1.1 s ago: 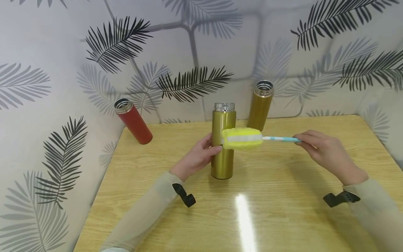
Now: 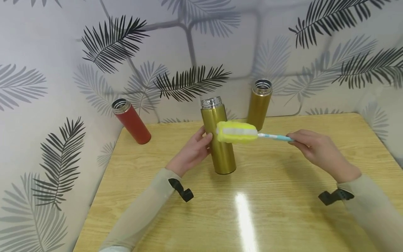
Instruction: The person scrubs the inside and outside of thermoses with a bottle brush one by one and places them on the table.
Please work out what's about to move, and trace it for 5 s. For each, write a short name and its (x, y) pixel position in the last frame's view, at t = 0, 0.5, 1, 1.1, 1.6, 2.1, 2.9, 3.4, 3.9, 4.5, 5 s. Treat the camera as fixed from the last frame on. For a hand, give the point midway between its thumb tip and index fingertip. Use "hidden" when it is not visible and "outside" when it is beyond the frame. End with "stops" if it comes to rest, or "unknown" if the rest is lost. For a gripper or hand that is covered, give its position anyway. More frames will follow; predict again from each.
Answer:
yellow sponge bottle brush with blue handle: (259, 135) (259, 149) (258, 151) (256, 147) (244, 140) (238, 145) (237, 142) (243, 137) (239, 144) (261, 138) (261, 140)
gold thermos: (218, 136) (202, 123) (190, 119) (190, 120) (192, 122) (196, 120) (197, 116) (195, 118) (193, 115) (163, 119) (156, 119)
left hand: (214, 127) (199, 120) (187, 117) (189, 117) (195, 122) (200, 121) (201, 119) (199, 120) (198, 118) (170, 117) (162, 117)
right hand: (283, 140) (285, 148) (289, 148) (287, 147) (275, 140) (267, 142) (266, 142) (273, 139) (268, 145) (290, 146) (290, 147)

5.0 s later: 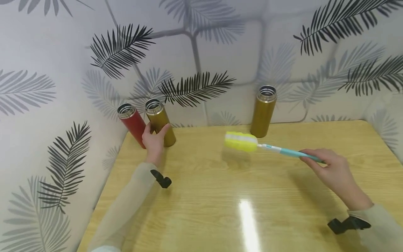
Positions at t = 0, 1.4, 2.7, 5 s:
yellow sponge bottle brush with blue handle: (265, 146) (270, 144) (303, 145) hidden
left hand: (167, 121) (173, 141) (194, 128) (261, 105)
right hand: (295, 154) (303, 150) (342, 139) unknown

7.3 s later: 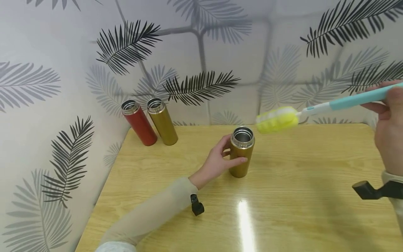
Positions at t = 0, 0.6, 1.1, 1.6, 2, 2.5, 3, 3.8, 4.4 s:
yellow sponge bottle brush with blue handle: (315, 109) (297, 109) (280, 106) (270, 105) (272, 105) (279, 108) (273, 114) (263, 120) (254, 129)
gold thermos: (241, 153) (240, 155) (241, 155) (241, 155) (240, 155) (235, 146) (233, 144) (231, 141) (237, 139)
right hand: (370, 90) (353, 77) (314, 68) (291, 67) (299, 67) (309, 71) (298, 84) (287, 96) (277, 107)

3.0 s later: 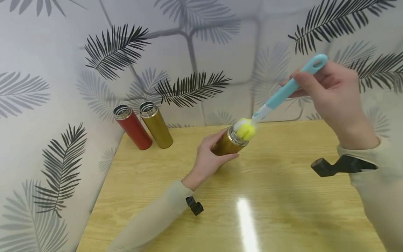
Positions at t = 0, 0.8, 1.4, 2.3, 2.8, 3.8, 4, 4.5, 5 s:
yellow sponge bottle brush with blue handle: (263, 113) (254, 119) (246, 128) (245, 132) (251, 127) (247, 134) (253, 130) (258, 127) (267, 118)
right hand: (287, 82) (276, 94) (267, 106) (258, 112) (276, 106) (269, 115) (277, 109) (284, 102) (299, 92)

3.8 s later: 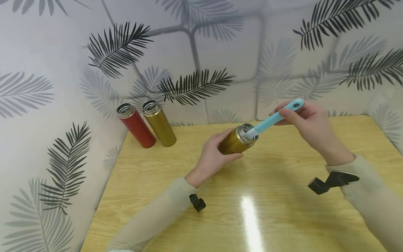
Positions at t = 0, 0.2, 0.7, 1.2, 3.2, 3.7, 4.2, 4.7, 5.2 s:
yellow sponge bottle brush with blue handle: (251, 133) (257, 129) (262, 125) (271, 116) (298, 94) (290, 101) (288, 100) (290, 103) (290, 111)
gold thermos: (234, 142) (233, 142) (234, 142) (231, 138) (226, 137) (227, 140) (228, 139) (228, 141) (225, 137)
left hand: (237, 141) (236, 141) (235, 142) (233, 139) (230, 136) (232, 137) (233, 138) (233, 140) (230, 135)
right hand: (274, 113) (281, 107) (290, 100) (305, 90) (350, 71) (338, 79) (330, 81) (329, 87) (325, 92)

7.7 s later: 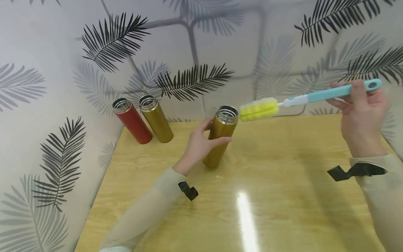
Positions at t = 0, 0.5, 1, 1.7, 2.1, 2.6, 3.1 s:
yellow sponge bottle brush with blue handle: (297, 101) (304, 105) (302, 102) (282, 111) (277, 117) (274, 120) (270, 125)
left hand: (223, 127) (217, 123) (221, 123) (219, 123) stops
right hand: (337, 86) (349, 89) (349, 91) (320, 112) (304, 121) (291, 127) (288, 135)

